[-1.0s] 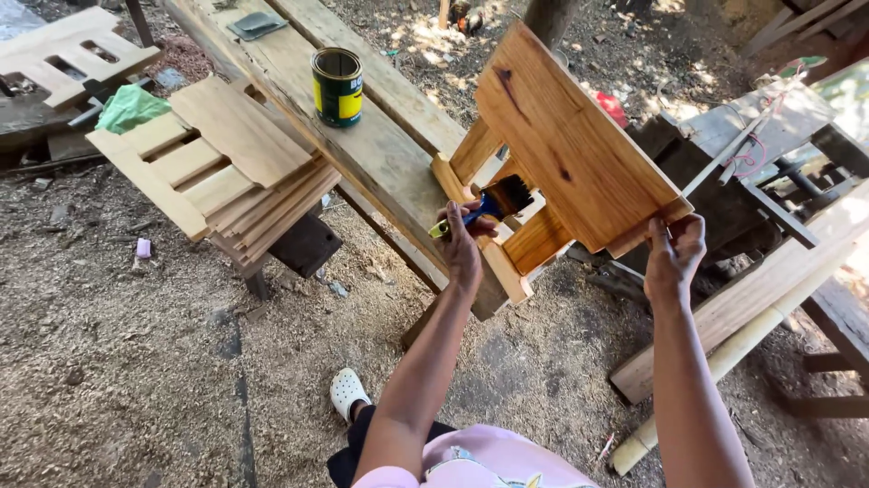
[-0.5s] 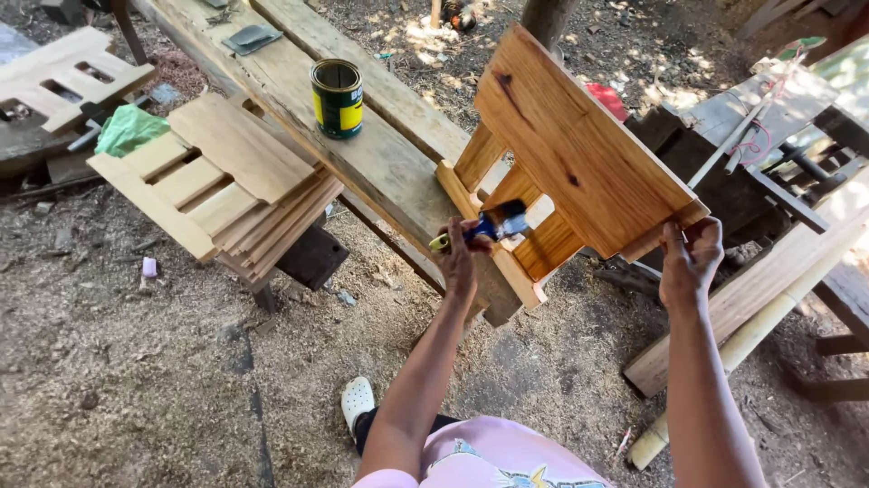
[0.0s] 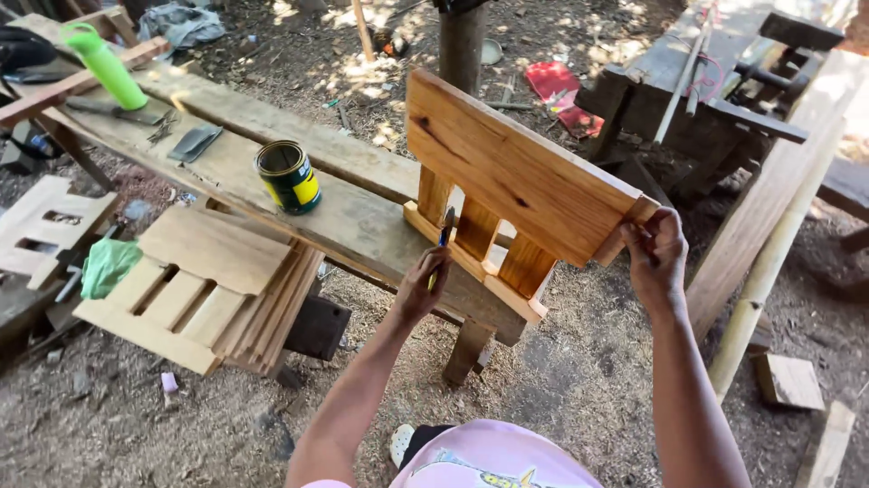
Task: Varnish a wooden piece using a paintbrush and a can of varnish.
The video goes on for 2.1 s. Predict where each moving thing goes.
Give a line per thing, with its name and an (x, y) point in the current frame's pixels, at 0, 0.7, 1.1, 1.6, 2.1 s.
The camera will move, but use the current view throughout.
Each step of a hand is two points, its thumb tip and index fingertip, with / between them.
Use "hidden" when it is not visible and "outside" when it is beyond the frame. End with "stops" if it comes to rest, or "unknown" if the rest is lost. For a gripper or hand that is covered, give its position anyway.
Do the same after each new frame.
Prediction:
blue-handled paintbrush: (444, 239) (444, 239) (457, 231) (464, 243) (462, 233)
left hand: (448, 263)/(448, 253) (449, 263)/(454, 254) (473, 259)/(469, 252) (483, 262)/(479, 260) (474, 245)/(471, 239)

